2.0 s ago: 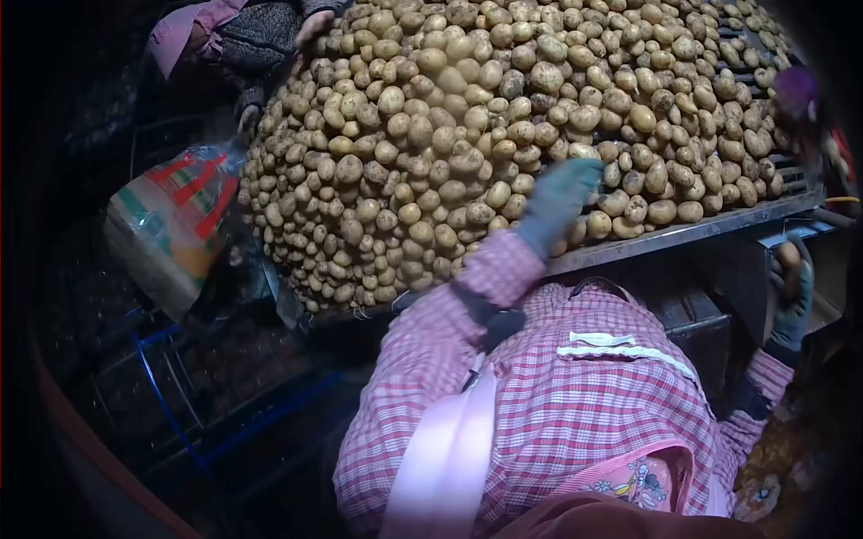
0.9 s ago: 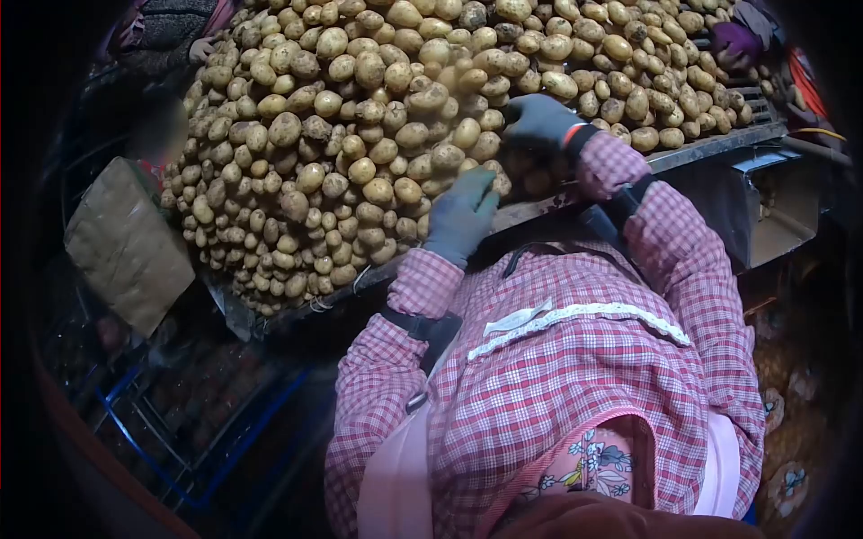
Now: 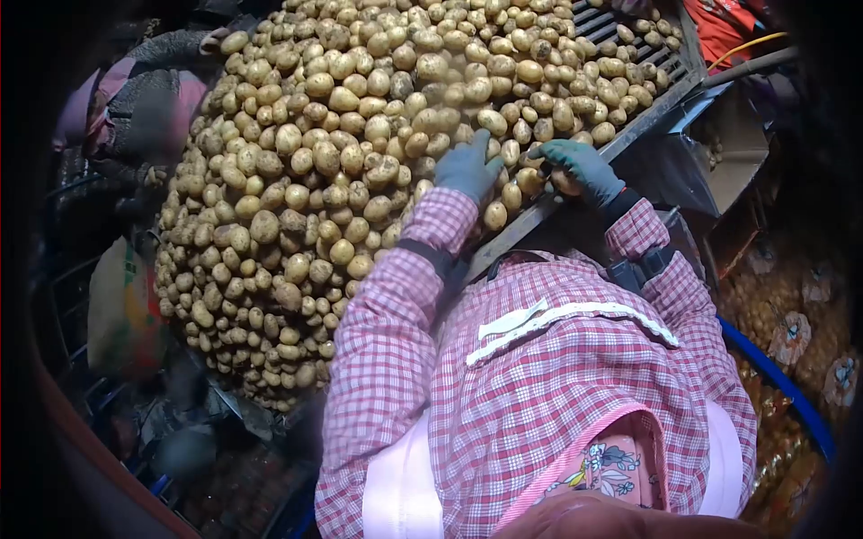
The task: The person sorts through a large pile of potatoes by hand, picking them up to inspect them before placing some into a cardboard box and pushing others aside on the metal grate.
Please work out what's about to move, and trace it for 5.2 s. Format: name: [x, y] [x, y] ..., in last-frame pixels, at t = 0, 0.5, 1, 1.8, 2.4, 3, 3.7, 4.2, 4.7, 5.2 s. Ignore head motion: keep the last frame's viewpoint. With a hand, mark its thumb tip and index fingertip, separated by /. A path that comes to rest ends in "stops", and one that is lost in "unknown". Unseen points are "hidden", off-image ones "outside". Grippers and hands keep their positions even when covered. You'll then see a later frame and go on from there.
oval brownish potato: [566, 182] [561, 181] [729, 151] hidden hidden hidden hidden hidden hidden hidden
yellow potato: [489, 147] [532, 156] [726, 126] hidden hidden hidden hidden hidden hidden hidden
oval yellow potato: hidden hidden hidden [434, 140] [464, 92] [726, 117] hidden hidden hidden hidden
round yellow potato: hidden hidden hidden [434, 63] [497, 120] [716, 134] hidden hidden hidden hidden
oblong dirt-spotted potato: hidden hidden hidden hidden hidden hidden hidden [423, 28] [490, 58] [550, 122]
smooth yellow potato: hidden hidden hidden hidden hidden hidden hidden [332, 51] [419, 49] [517, 99]
left hand: [504, 161]/[482, 140] [526, 142]/[532, 146] [493, 99]/[488, 90] [433, 110]/[441, 106] [439, 61]/[451, 57] [358, 56]/[351, 45] [457, 88]/[458, 66] [352, 60]/[342, 53] [422, 57]/[419, 33] [364, 65]/[351, 60]
right hand: [546, 158]/[534, 157] [541, 141]/[525, 153] [733, 121]/[728, 108] [436, 76]/[431, 55] [475, 87]/[461, 103] [729, 103]/[734, 92] [421, 11]/[421, 5] [419, 26]/[416, 27] [466, 25]/[453, 48] [522, 93]/[513, 98]

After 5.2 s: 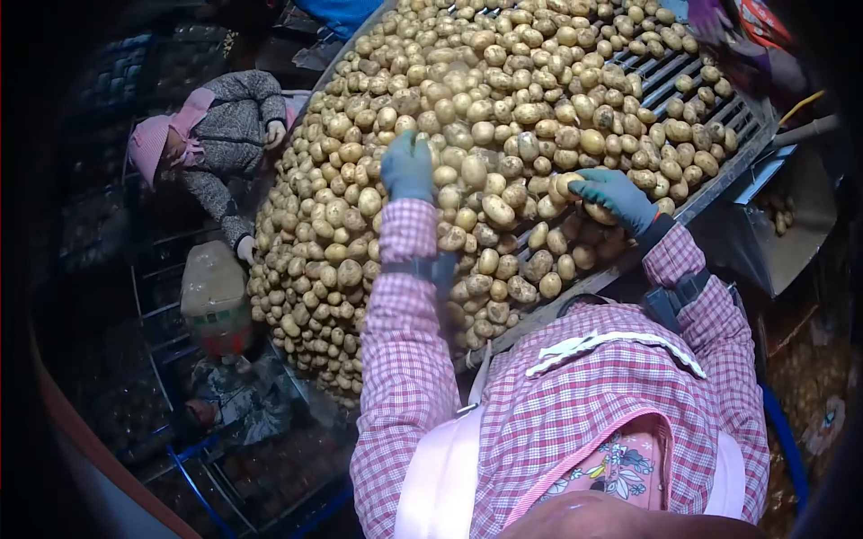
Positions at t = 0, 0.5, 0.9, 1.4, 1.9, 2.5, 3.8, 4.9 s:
oblong dirt-spotted potato: [600, 212] [620, 221] [619, 222] [760, 276] [825, 295] hidden hidden hidden
large pale potato: [422, 146] [425, 120] [586, 180] [768, 237] [830, 284] hidden hidden hidden
left hand: [430, 144]/[419, 135] [419, 118]/[414, 107] [564, 185]/[570, 158] [572, 161]/[577, 155] [569, 172]/[574, 165] [490, 136]/[478, 126] [463, 204]/[475, 194] [388, 244]/[396, 223]
right hand: [573, 183]/[569, 182] [597, 194]/[580, 189] [596, 170]/[571, 179] [786, 246]/[758, 239] [844, 271]/[841, 265] [623, 117]/[611, 113] [550, 151]/[536, 156] [503, 178]/[498, 169]

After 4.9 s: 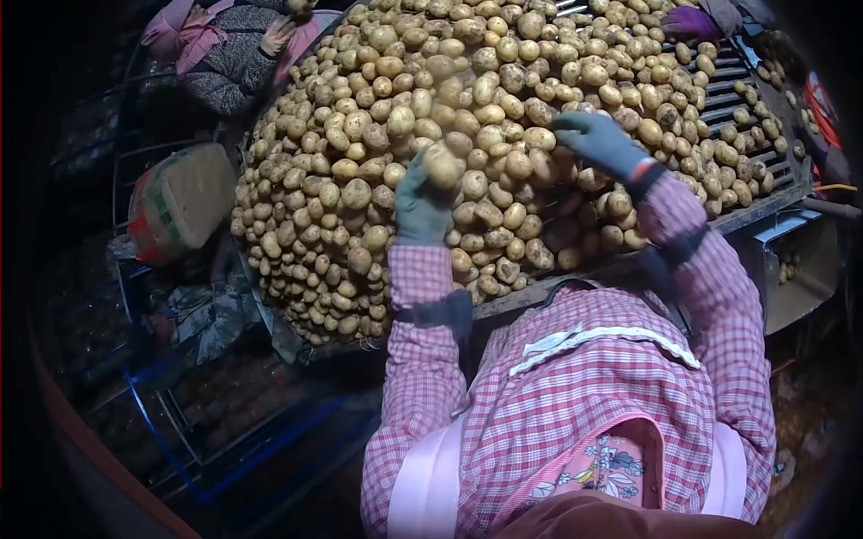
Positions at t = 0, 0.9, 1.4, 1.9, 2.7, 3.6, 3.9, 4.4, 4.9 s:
pale oval potato: hidden [420, 122] [579, 184] [796, 259] hidden hidden hidden hidden hidden
round tan potato: hidden [569, 139] [642, 215] [781, 291] hidden hidden hidden hidden hidden
left hand: [421, 167]/[434, 147] [432, 127]/[425, 103] [589, 139]/[610, 145] [650, 189]/[660, 201] [578, 135]/[578, 115] [595, 186]/[599, 167] [596, 202]/[606, 178] [615, 183]/[618, 170] [607, 165]/[616, 160]
right hand: [564, 135]/[559, 125] [558, 146]/[555, 135] [638, 190]/[619, 171] [794, 258]/[797, 244] [679, 171]/[680, 157] [663, 190]/[666, 168] [659, 200]/[661, 188] [653, 187]/[653, 188] [622, 195]/[623, 175]

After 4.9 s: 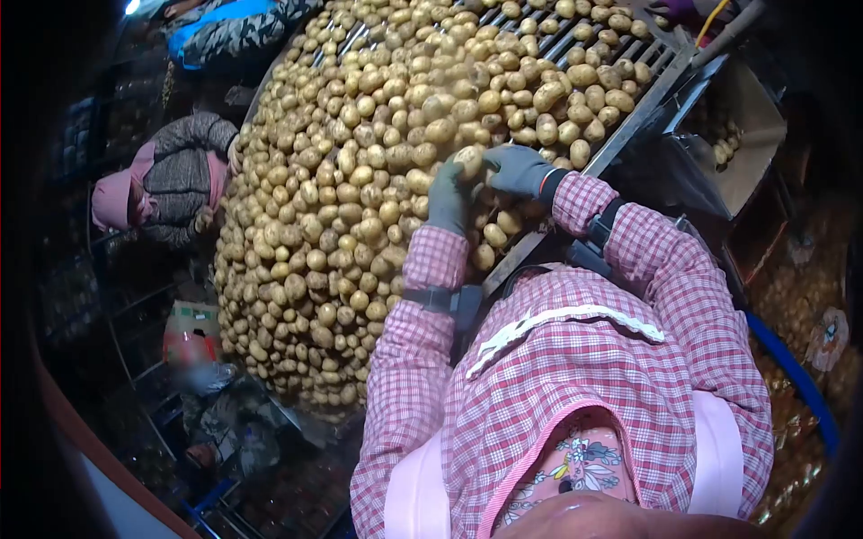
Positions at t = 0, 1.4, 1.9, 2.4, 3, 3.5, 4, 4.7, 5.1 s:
pale potato with dark marks: hidden hidden hidden hidden hidden [481, 118] [520, 104] [515, 156] [524, 160]
left hand: [457, 164]/[469, 154] [446, 164]/[404, 136] [461, 85]/[436, 57] [419, 70]/[403, 62] [473, 129]/[472, 119] [426, 132]/[421, 119] [451, 93]/[456, 82] [498, 145]/[496, 136] [503, 154]/[506, 143]
right hand: [489, 180]/[486, 161] [462, 159]/[457, 151] [480, 61]/[485, 52] [494, 67]/[485, 75] [494, 87]/[490, 84] [482, 118]/[482, 111] [533, 95]/[519, 98] [506, 169]/[502, 138] [529, 174]/[516, 129]

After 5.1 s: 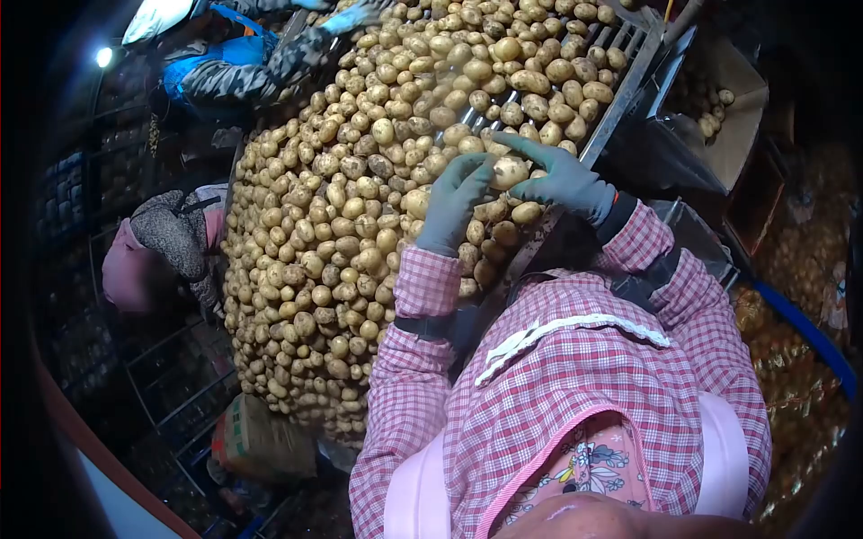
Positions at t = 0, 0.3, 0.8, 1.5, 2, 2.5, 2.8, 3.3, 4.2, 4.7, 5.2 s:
pale potato with dark marks: [508, 172] [518, 179] [523, 184] [707, 87] hidden hidden hidden hidden hidden hidden hidden
brownish potato: hidden hidden [562, 208] [711, 116] hidden hidden hidden hidden hidden hidden hidden
oblong yellow potato: hidden hidden hidden [379, 207] [435, 199] [663, 136] [768, 189] [754, 195] hidden hidden hidden
oblong speckled potato: hidden hidden hidden hidden hidden hidden hidden hidden [627, 101] [586, 146] [700, 164]
yellow potato: hidden hidden hidden hidden hidden hidden hidden hidden hidden [555, 129] [694, 127]
left hand: [486, 171]/[488, 158] [501, 189]/[499, 168] [487, 182]/[497, 165] [380, 198]/[382, 190] [447, 208]/[434, 181] [475, 146]/[468, 129] [489, 135]/[487, 118] [500, 154]/[501, 128] [550, 114]/[539, 90] [535, 123]/[527, 106] [557, 128]/[552, 105]
right hand: [515, 187]/[496, 143] [521, 196]/[504, 163] [537, 186]/[519, 173] [721, 88]/[710, 74] [450, 180]/[442, 186] [654, 117]/[643, 114] [773, 163]/[766, 161] [749, 128]/[751, 118] [618, 75]/[603, 81] [566, 115]/[559, 117] [702, 134]/[691, 131]

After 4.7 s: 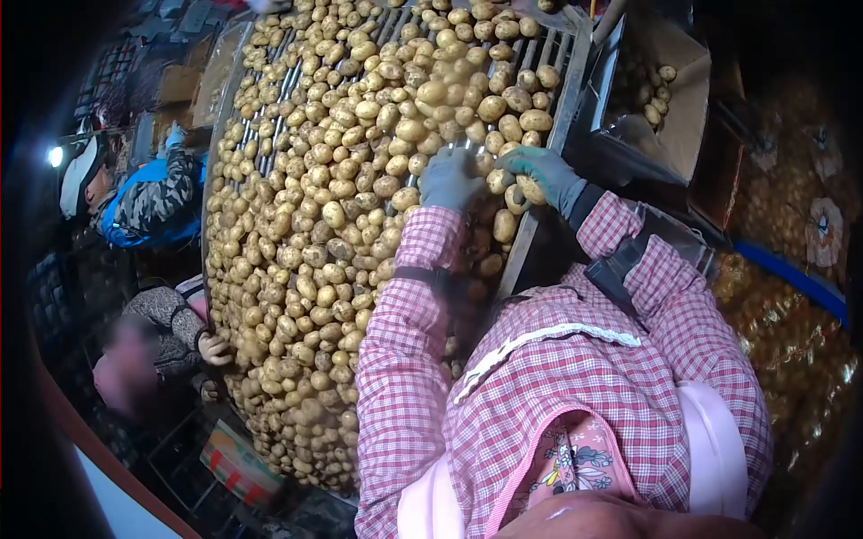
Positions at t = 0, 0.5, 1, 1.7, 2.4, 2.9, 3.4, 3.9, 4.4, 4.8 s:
oblong speckled potato: [533, 189] [653, 180] hidden hidden hidden hidden hidden hidden hidden hidden
yellow potato: [499, 179] [641, 141] hidden hidden hidden hidden hidden hidden hidden hidden
oval speckled potato: hidden hidden hidden [521, 109] [490, 103] [488, 147] [504, 175] [704, 177] hidden hidden
yellow potato: hidden hidden hidden hidden hidden hidden [475, 140] [709, 145] hidden hidden
left hand: [477, 177]/[466, 160] [499, 189]/[489, 164] [435, 211]/[431, 186] [432, 142]/[424, 125] [455, 106]/[444, 87] [419, 130]/[401, 105] [451, 146]/[459, 141] [409, 210]/[414, 202] [428, 208]/[415, 191] [423, 257]/[417, 245]
right hand: [506, 162]/[500, 164] [651, 148]/[638, 145] [550, 118]/[544, 104] [533, 131]/[524, 120] [502, 93]/[475, 93] [466, 131]/[454, 130] [474, 142]/[464, 150] [708, 143]/[707, 134] [527, 120]/[516, 111] [400, 126]/[404, 104]

